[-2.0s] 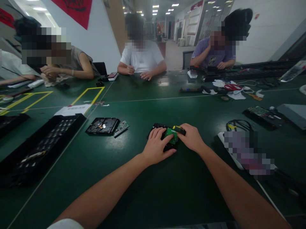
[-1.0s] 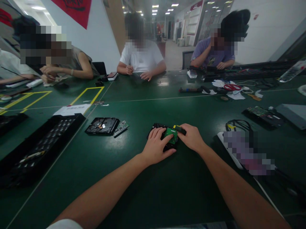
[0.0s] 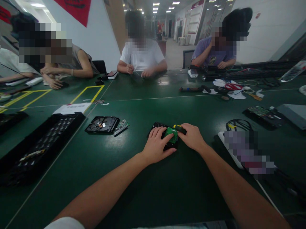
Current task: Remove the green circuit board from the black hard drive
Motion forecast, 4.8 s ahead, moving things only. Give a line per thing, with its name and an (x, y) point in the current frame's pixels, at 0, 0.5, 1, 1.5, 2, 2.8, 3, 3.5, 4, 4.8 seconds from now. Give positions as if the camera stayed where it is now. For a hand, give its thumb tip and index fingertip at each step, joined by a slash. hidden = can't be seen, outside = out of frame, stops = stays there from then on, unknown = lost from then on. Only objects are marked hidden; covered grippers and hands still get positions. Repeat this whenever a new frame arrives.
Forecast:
green and yellow screwdriver: (181, 130) (180, 132) (180, 132) (180, 132) (180, 132) (182, 131) (183, 130) (183, 129) (190, 121) (190, 120)
right hand: (179, 131)/(178, 131) (179, 134)/(177, 133) (179, 133)/(177, 132) (180, 133)/(177, 132) (180, 132)/(179, 133) (180, 131)/(180, 133) (181, 130)/(180, 131) (181, 130)/(179, 126) (185, 121)/(189, 112) (185, 122)/(192, 109)

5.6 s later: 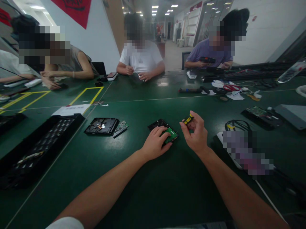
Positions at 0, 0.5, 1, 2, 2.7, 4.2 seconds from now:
black hard drive with green circuit board: (163, 132) (164, 134) (166, 138) (166, 137) (166, 137) (168, 141)
green and yellow screwdriver: (189, 121) (191, 126) (187, 131) (188, 129) (171, 150) (138, 123)
left hand: (171, 144)/(171, 136) (162, 130)/(159, 123) (160, 135)/(157, 125) (168, 138)/(160, 128) (161, 134)/(162, 142) (128, 117)/(134, 119)
right hand: (182, 125)/(191, 112) (187, 122)/(193, 110) (184, 125)/(185, 118) (186, 122)/(191, 117) (170, 143)/(170, 138) (176, 126)/(177, 123)

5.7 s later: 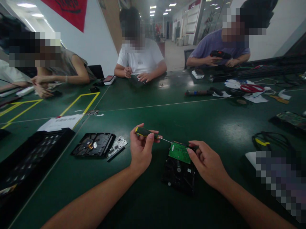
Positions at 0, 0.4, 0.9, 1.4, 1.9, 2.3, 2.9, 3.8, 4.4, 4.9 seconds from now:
green and yellow screwdriver: (152, 135) (155, 130) (152, 129) (149, 130) (151, 131) stops
left hand: (152, 134)/(144, 126) (157, 130)/(144, 117) (157, 132)/(141, 116) (155, 132)/(139, 115) (156, 134)/(142, 119) (157, 135)/(142, 118) (157, 136)/(142, 119) (158, 138)/(143, 121) stops
right hand: (189, 149)/(189, 144) (188, 149)/(188, 143) (185, 168)/(182, 145) (183, 196)/(177, 153) (182, 192)/(177, 153) stops

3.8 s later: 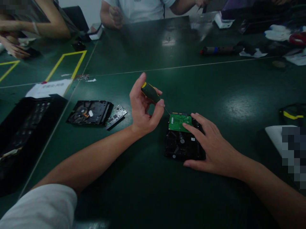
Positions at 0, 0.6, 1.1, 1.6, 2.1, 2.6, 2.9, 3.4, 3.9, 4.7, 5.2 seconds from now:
green and yellow screwdriver: (154, 97) (154, 97) (155, 97) (157, 96) (166, 94) (164, 94) (166, 94) (166, 94) (165, 93) (166, 93) (168, 94)
left hand: (166, 104)/(144, 77) (165, 106)/(144, 78) (164, 106)/(144, 78) (169, 108)/(149, 75) (169, 103)/(169, 79) (170, 102)/(168, 79) (161, 97)/(168, 75) (168, 100)/(166, 74) (169, 100)/(167, 75) (169, 101)/(169, 77) (172, 102)/(171, 77)

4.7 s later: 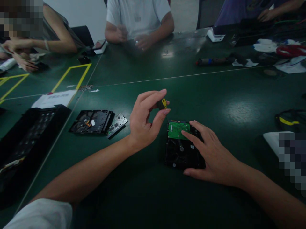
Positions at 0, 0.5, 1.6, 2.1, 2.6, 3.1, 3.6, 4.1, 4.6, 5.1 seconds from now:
green and yellow screwdriver: (164, 106) (165, 106) (166, 107) (166, 106) (166, 106) (166, 107) (167, 107) (171, 108) (169, 109) (172, 107)
left hand: (167, 112)/(166, 92) (169, 113)/(167, 92) (171, 114)/(170, 92) (169, 113)/(172, 92) (171, 115)/(172, 94) (174, 116)/(170, 98) (167, 111)/(174, 96) (169, 111)/(182, 95) (180, 120)/(175, 100) (174, 116)/(183, 97)

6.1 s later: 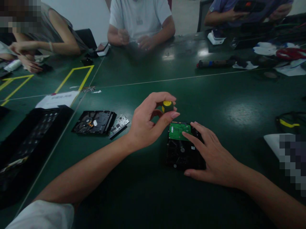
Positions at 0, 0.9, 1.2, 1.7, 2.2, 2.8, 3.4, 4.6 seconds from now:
black hard drive with green circuit board: (185, 146) (185, 147) (185, 147) (185, 147) (183, 156) (178, 156) stops
green and yellow screwdriver: (168, 108) (168, 109) (170, 105) (170, 102) (179, 106) (193, 111) (184, 111) (190, 114)
left hand: (177, 116)/(175, 99) (179, 118)/(177, 103) (174, 111)/(179, 91) (178, 108)/(178, 95) (191, 102)/(192, 82) (214, 114)/(211, 112) (204, 104)/(190, 105) (214, 119)/(191, 112)
right hand: (187, 169)/(184, 133) (187, 170)/(184, 133) (187, 170)/(184, 133) (187, 174)/(185, 133) (190, 170)/(187, 139) (190, 165)/(186, 140) (191, 159)/(186, 140) (192, 158)/(186, 140)

